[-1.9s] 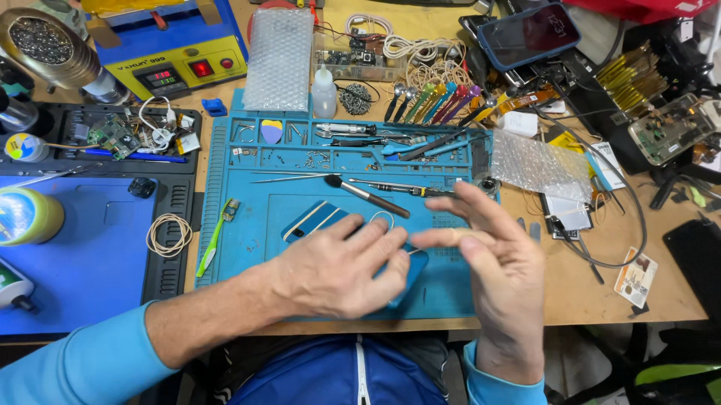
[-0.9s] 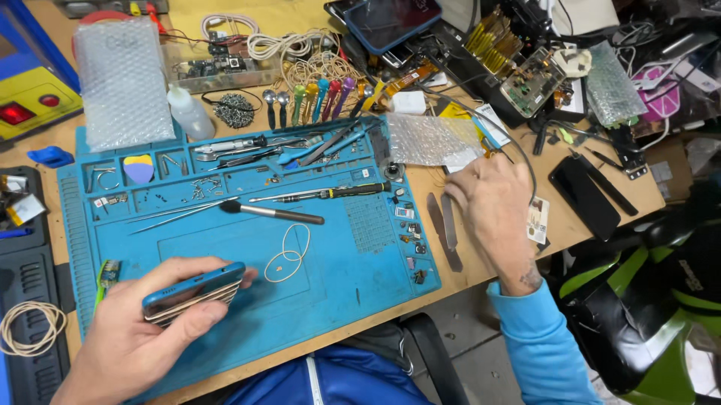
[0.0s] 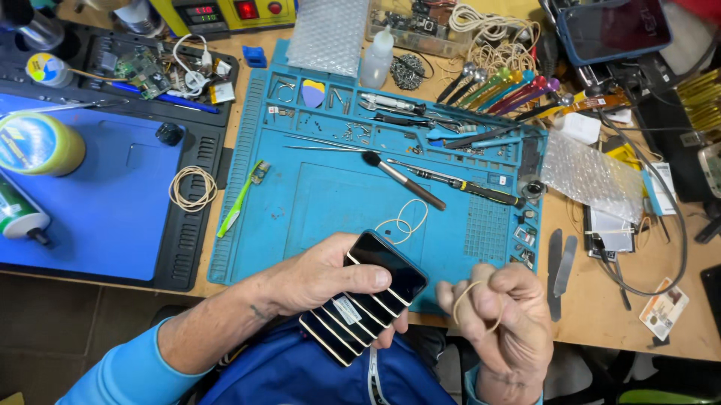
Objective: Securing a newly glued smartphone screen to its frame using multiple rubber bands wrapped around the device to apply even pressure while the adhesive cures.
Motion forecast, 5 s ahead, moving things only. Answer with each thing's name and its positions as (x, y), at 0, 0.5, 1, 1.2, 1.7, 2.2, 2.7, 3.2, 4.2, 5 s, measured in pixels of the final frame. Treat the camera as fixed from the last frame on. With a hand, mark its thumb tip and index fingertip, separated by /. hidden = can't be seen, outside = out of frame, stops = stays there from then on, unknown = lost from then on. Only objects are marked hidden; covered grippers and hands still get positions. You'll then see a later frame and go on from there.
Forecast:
blue smartphone with black screen: (363, 298) (354, 341) (355, 300) (385, 278) (375, 297) (366, 315) (377, 325) (367, 340) (406, 255) (363, 244)
beige rubber band: (380, 280) (381, 323) (370, 270) (373, 272) (382, 278) (390, 284) (402, 294) (406, 335) hidden hidden
beige rubber band: (475, 306) (412, 317) (421, 297) (448, 292) (417, 294) (403, 275) (416, 278) (433, 334) (401, 257) hidden
left hand: (392, 287)/(404, 300) (396, 336)/(406, 354) (374, 276)/(394, 272) (392, 293)/(391, 287) (383, 308)/(377, 313) (403, 290)/(415, 310) (418, 297)/(429, 322) (422, 356)/(393, 352) (410, 278)/(409, 262) (343, 260)/(365, 240)
right hand: (490, 305)/(498, 291) (418, 404)/(438, 219) (526, 372)/(525, 359) (505, 367)/(544, 240) (431, 328)/(404, 249) (423, 321)/(440, 273) (453, 315)/(454, 282) (426, 271)/(418, 303) (434, 280)/(429, 241) (379, 253)/(376, 240)

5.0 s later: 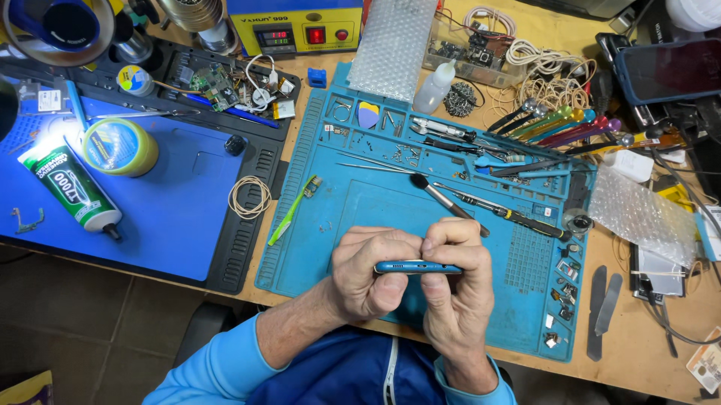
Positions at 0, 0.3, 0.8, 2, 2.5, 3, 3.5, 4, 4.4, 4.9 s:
blue smartphone with black screen: (418, 269) (422, 272) (370, 248) (342, 259) (360, 250) (367, 298) (377, 316) (374, 317) (374, 304) (362, 261)
beige rubber band: (456, 239) (456, 239) (456, 239) (456, 239) (456, 239) (456, 239) (449, 243) (493, 311) (475, 297) (379, 263)
purple triangular pry pick: (367, 117) (367, 117) (367, 117) (382, 133) (428, 253) (430, 255) (426, 261) stops
left hand: (401, 285)/(417, 265) (405, 286)/(422, 264) (360, 257)/(365, 240) (341, 217)/(355, 221) (351, 203)/(355, 215) (368, 246)/(370, 253) (383, 258)/(393, 263) (394, 270)/(388, 278) (409, 288)/(401, 282) (352, 219)/(347, 220)
right hand: (435, 280)/(430, 266) (438, 283)/(433, 267) (506, 258)/(510, 252) (392, 147)/(393, 132) (439, 277)/(434, 267) (436, 273)/(440, 278) (470, 247)/(464, 255) (513, 329)/(504, 289) (445, 325)/(519, 237) (376, 327)/(392, 291)

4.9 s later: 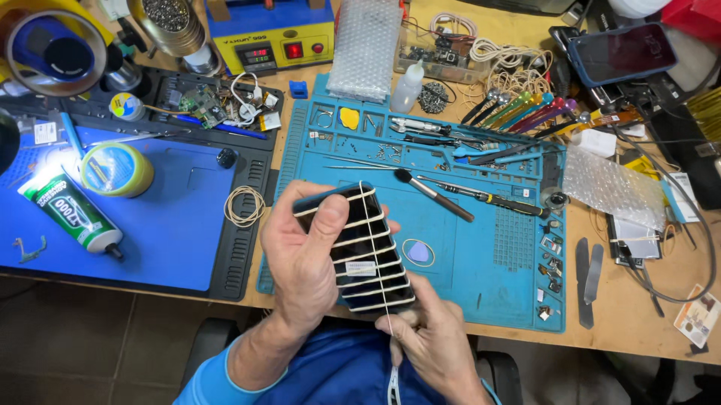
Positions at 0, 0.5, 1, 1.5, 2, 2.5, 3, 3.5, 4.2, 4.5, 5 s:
blue smartphone with black screen: (358, 250) (315, 225) (306, 256) outside outside outside outside outside (327, 322) (340, 306) (392, 333)
beige rubber band: (376, 259) (362, 255) (381, 267) (417, 361) outside outside hidden hidden (446, 220) (448, 237) (454, 251)
left hand: (344, 211)/(341, 215) (337, 208)/(342, 192) (306, 255)/(320, 239) outside outside outside outside outside (338, 300)/(360, 297) (343, 276)/(374, 289) (409, 304)/(420, 306)
right hand: (380, 320)/(392, 284) (412, 351)/(414, 349) (484, 352)/(418, 277) outside outside outside outside outside/(450, 396) (470, 223)/(472, 212) (456, 270)/(455, 259) (604, 248)/(606, 246)

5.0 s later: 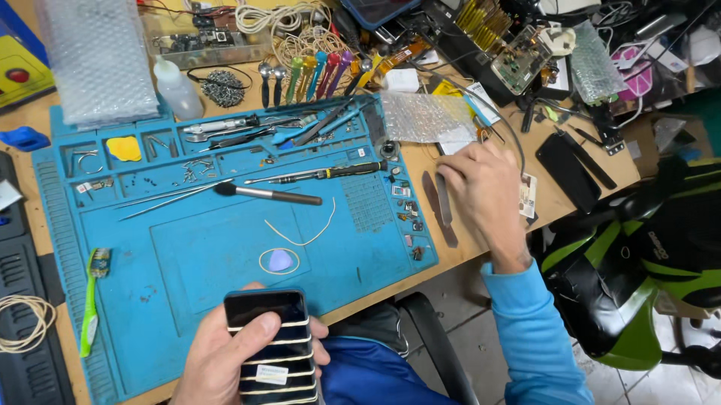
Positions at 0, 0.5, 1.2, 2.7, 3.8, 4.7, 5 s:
blue smartphone with black screen: (274, 358) (298, 322) (279, 373) (278, 372) (284, 351) (287, 325) (283, 279)
beige rubber band: hidden (420, 174) (303, 297) (363, 327) (316, 315) (299, 285) (276, 297)
left hand: (278, 320)/(297, 312) (312, 286)/(327, 283) (324, 359)/(340, 322) (284, 361)/(284, 347) (324, 328)/(308, 323) (295, 293)/(302, 293) (247, 342)/(292, 267)
right hand: (439, 173)/(441, 170) (423, 179)/(430, 187) (331, 294)/(325, 294) (394, 358)/(417, 272) (349, 244)/(325, 229) (355, 282)/(353, 261) (296, 304)/(285, 237)

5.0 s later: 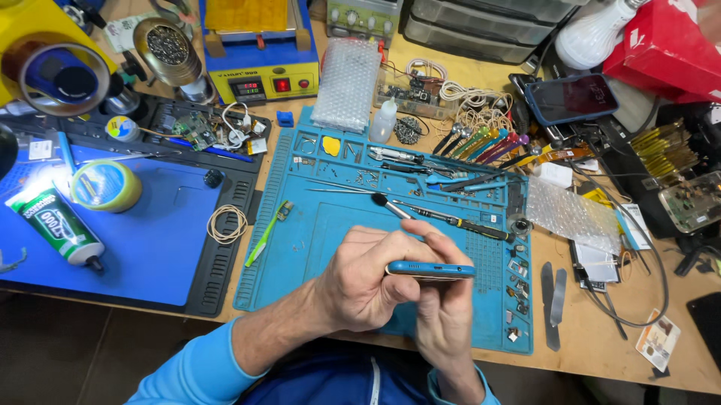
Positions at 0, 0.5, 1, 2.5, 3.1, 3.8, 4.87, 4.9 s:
blue smartphone with black screen: (429, 271) (388, 257) (377, 260) (384, 266) (378, 263) (179, 335) (328, 320) (333, 319)
beige rubber band: (428, 278) (387, 259) hidden hidden hidden (143, 295) (337, 283) (342, 285)
beige rubber band: hidden hidden hidden hidden hidden (235, 227) (405, 288) (403, 293)
left hand: (409, 293)/(438, 266) (345, 259)/(377, 248) (339, 263)/(365, 251) (370, 275)/(377, 260) (371, 282)/(375, 255) (160, 326)/(196, 289) (350, 301)/(362, 291) (356, 303)/(367, 293)
right hand: (427, 296)/(433, 245) (400, 274)/(398, 252) (411, 275)/(379, 257) (404, 279)/(389, 262) (393, 289)/(397, 249) (262, 244)/(249, 237) (388, 320)/(415, 229) (379, 338)/(410, 228)

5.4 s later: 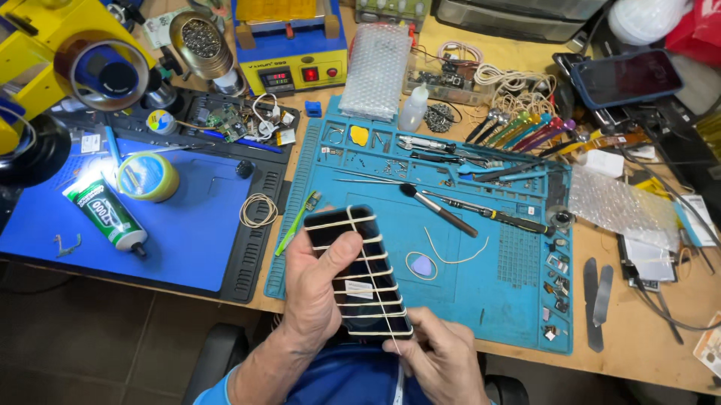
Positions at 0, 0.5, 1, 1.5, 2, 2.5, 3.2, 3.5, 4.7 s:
blue smartphone with black screen: (358, 273) (316, 208) outside outside outside outside outside outside (430, 395)
beige rubber band: (339, 223) (278, 151) hidden hidden hidden hidden hidden hidden hidden
beige rubber band: (373, 281) (363, 272) outside outside outside outside outside outside (434, 397)
left hand: (356, 243)/(353, 222) (310, 174)/(316, 167) outside outside outside outside outside outside outside
right hand: (385, 344)/(393, 329) outside outside outside outside outside outside outside outside/(462, 395)

